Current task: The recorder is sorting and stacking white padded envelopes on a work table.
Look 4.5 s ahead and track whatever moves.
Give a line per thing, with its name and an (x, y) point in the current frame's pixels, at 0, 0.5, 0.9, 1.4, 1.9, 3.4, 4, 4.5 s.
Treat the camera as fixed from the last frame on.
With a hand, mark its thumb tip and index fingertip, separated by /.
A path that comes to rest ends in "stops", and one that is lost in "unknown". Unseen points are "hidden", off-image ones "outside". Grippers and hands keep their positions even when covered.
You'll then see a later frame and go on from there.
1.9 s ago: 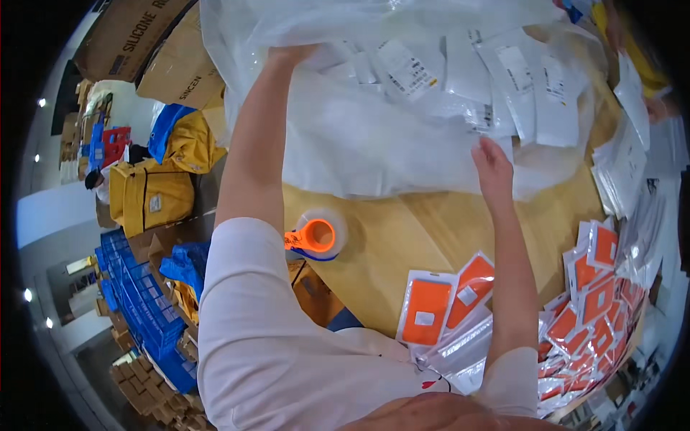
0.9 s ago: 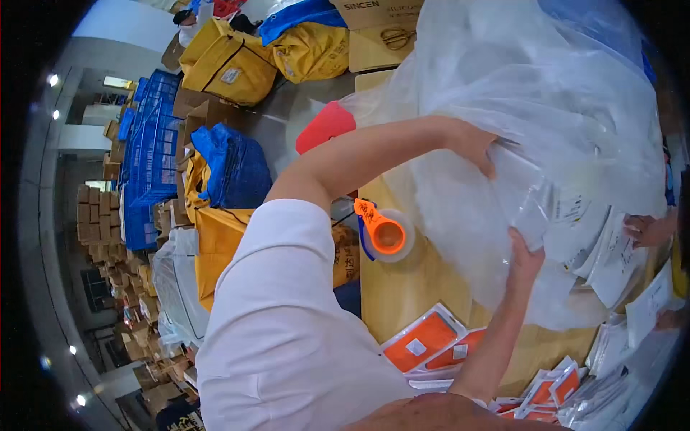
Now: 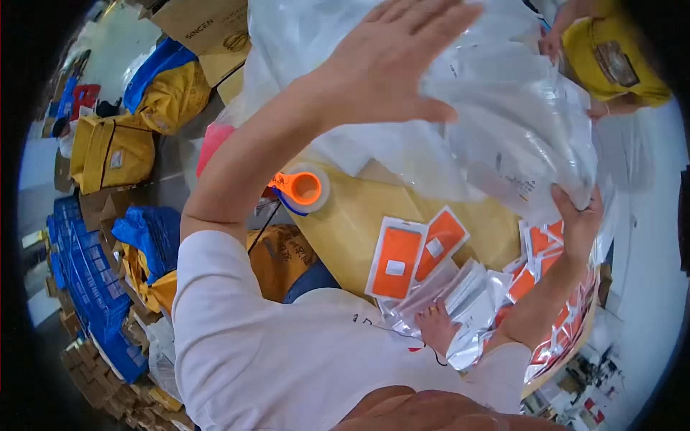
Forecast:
stack of white padded envelopes: (523, 140) (503, 251) (468, 241) (438, 240) (437, 222) stops
white padded envelope: hidden hidden (455, 231) (425, 241) (438, 253) (466, 298) (457, 295) (438, 286)
left hand: (450, 94)/(485, 19) (451, 215)/(459, 192) (410, 222)/(412, 200) (376, 222)/(370, 208) (408, 232)/(408, 229) (397, 228)/(393, 224) (398, 225)/(387, 223) (405, 242)/(405, 242)
right hand: (558, 188)/(575, 171) (531, 225)/(544, 195) (485, 271)/(497, 246) (459, 255)/(479, 241) (475, 272)/(483, 265) (484, 321)/(481, 314) (470, 314)/(468, 306) (465, 305)/(461, 298)

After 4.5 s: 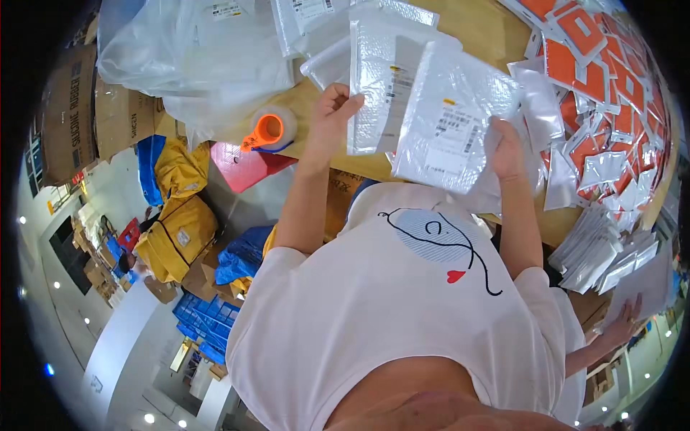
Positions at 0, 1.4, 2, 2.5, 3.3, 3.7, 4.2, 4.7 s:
stack of white padded envelopes: (336, 59) (336, 59) (499, 128) (493, 126) (486, 131) (513, 142) (506, 140) (519, 146)
white padded envelope: hidden (455, 104) (504, 121) hidden hidden hidden hidden hidden
white padded envelope: hidden (347, 67) (347, 67) (477, 124) (479, 125) (509, 138) (502, 135) (513, 142)
white padded envelope: hidden hidden hidden (411, 76) (411, 76) (411, 76) (423, 92) (413, 87)
left hand: (357, 101)/(358, 101) (390, 105)/(387, 106) (325, 101)/(317, 100) (433, 129)/(430, 125) (438, 130)/(428, 114) (380, 113)/(380, 115) (415, 47)/(431, 32) (399, 44)/(405, 38)
right hand: (501, 123)/(493, 117) (517, 130)/(514, 121) (532, 139)/(531, 136) (505, 132)/(505, 122) (508, 136)/(502, 126) (538, 150)/(533, 143) (532, 150)/(533, 140) (537, 158)/(536, 150)

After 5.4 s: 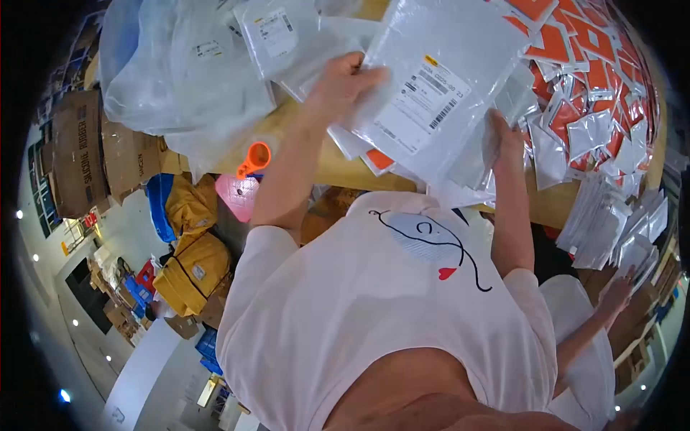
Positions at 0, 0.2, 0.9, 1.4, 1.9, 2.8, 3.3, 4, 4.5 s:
stack of white padded envelopes: (474, 124) (456, 112) (477, 118) (466, 112) (463, 112) (452, 124) (452, 118) (434, 118) (463, 119)
white padded envelope: (437, 86) (439, 102) (475, 115) (463, 111) (457, 110) hidden hidden hidden hidden
white padded envelope: hidden (337, 96) (337, 96) (337, 96) (351, 100) (441, 118) (444, 115) hidden hidden
white padded envelope: hidden hidden hidden hidden hidden (350, 75) (356, 74) (430, 113) (461, 115)
left hand: (383, 80)/(377, 79) (397, 104)/(392, 103) (323, 112)/(319, 120) (329, 136)/(331, 141) (335, 142)/(332, 151) (453, 169)/(453, 156) (336, 101)/(332, 107) (461, 160)/(452, 157) (330, 92)/(324, 88)
right hand: (495, 118)/(496, 112) (489, 116)/(484, 105) (511, 128)/(509, 124) (500, 122)/(502, 121) (491, 121)/(489, 114) (467, 131)/(469, 121) (482, 125)/(484, 116) (457, 130)/(459, 119) (485, 132)/(485, 120)

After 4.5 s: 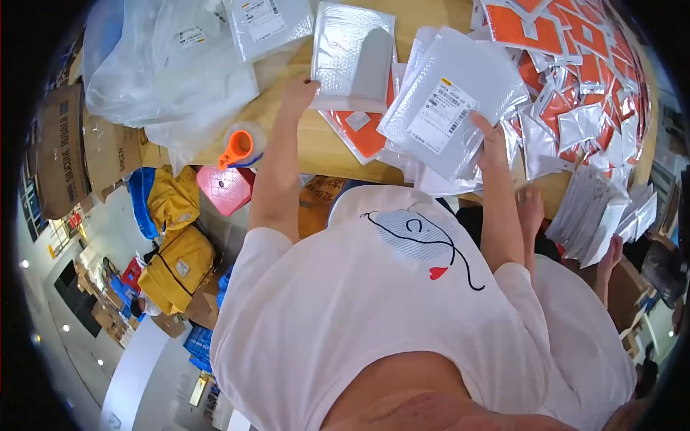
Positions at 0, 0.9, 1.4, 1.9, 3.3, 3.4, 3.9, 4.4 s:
stack of white padded envelopes: (453, 105) (451, 125) (467, 111) (483, 115) (408, 86) (410, 80) (480, 124) (481, 131)
white padded envelope: (354, 57) (432, 122) (404, 91) (406, 87) hidden hidden hidden hidden
left hand: (316, 78)/(310, 75) (455, 116)/(467, 113) (431, 129)/(426, 89) (330, 80)/(333, 68) (395, 147)/(392, 114) (385, 137)/(382, 106) (414, 118)/(409, 98) (257, 42)/(242, 42)
right hand: (474, 119)/(474, 108) (467, 124)/(464, 113) (472, 124)/(469, 113) (478, 124)/(475, 116) (392, 149)/(410, 103) (395, 146)/(413, 103) (504, 133)/(500, 125) (529, 127)/(534, 124)

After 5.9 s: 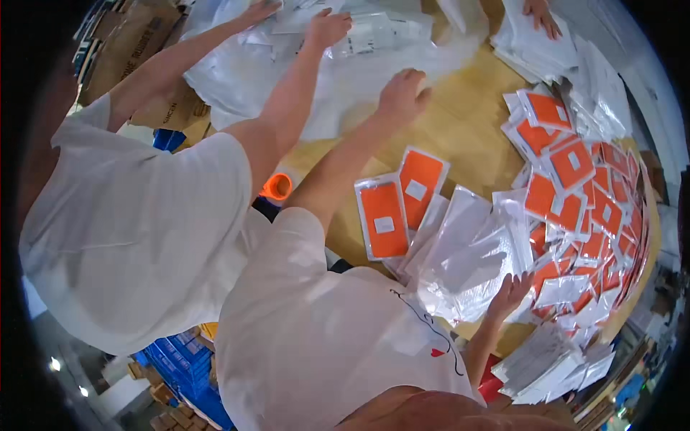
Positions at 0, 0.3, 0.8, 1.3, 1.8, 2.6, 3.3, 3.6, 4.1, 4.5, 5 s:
large translucent plastic bag: (340, 70) (340, 59) (329, 60) (332, 50) stops
bunch of white padded envelopes: hidden hidden (359, 47) (359, 47) (359, 47) (363, 43) (323, 31) (328, 30) (426, 116) (449, 215) (444, 220)
white padded envelope: hidden hidden hidden hidden hidden hidden hidden hidden (438, 77) (452, 190) (437, 197)
left hand: (429, 92)/(422, 80) (385, 106)/(368, 103) (375, 105)/(369, 102) (315, 51)/(300, 43) (300, 49)/(291, 55) (309, 26)/(306, 35) (260, 20)/(255, 12) (265, 51)/(258, 34) (370, 136)/(368, 123) (429, 263)/(431, 273) (403, 195)/(392, 178)
right hand: (509, 278)/(529, 274) (489, 258)/(501, 247) (407, 211)/(413, 192) (400, 228)/(406, 206) (400, 231)/(405, 207) (400, 235)/(406, 211) (399, 231)/(405, 205) (400, 220)/(407, 196) (486, 199)/(479, 182) (479, 233)/(483, 224) (462, 231)/(469, 219)

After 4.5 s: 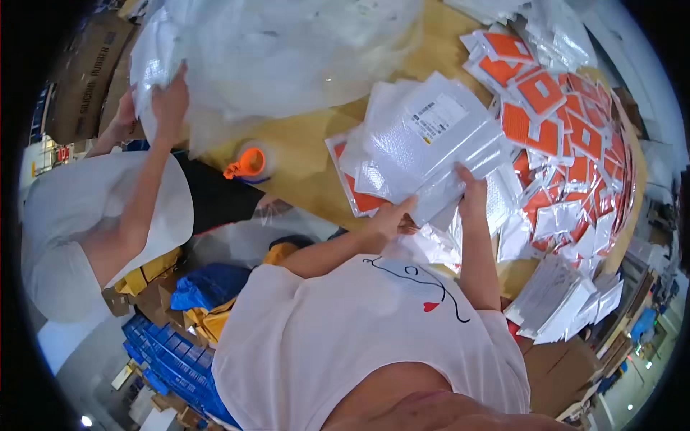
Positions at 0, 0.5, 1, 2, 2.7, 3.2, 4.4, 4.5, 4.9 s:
bunch of white padded envelopes: (426, 145) (421, 150) (426, 147) (426, 147) (426, 147) (426, 147) (434, 165) (436, 167) (441, 174)
white padded envelope: (426, 129) (412, 142) (399, 137) (434, 199) (471, 188) (489, 192) hidden hidden hidden
white padded envelope: hidden hidden hidden (430, 132) (419, 141) (413, 159) (472, 200) (464, 199) (447, 178)
left hand: (416, 205)/(420, 217) (377, 145)/(363, 131) (363, 149)/(365, 144) (412, 172)/(415, 165) (384, 155)/(373, 151) (356, 124)/(371, 120) (354, 146)/(345, 128) (359, 139)/(345, 113) (399, 161)/(398, 139)
right hand: (461, 168)/(464, 160) (444, 169)/(449, 158) (464, 170)/(497, 161) (467, 233)/(473, 210) (494, 208)/(493, 202) (507, 204)/(505, 198) (496, 219)/(508, 219) (490, 221)/(502, 225) (468, 198)/(493, 199)

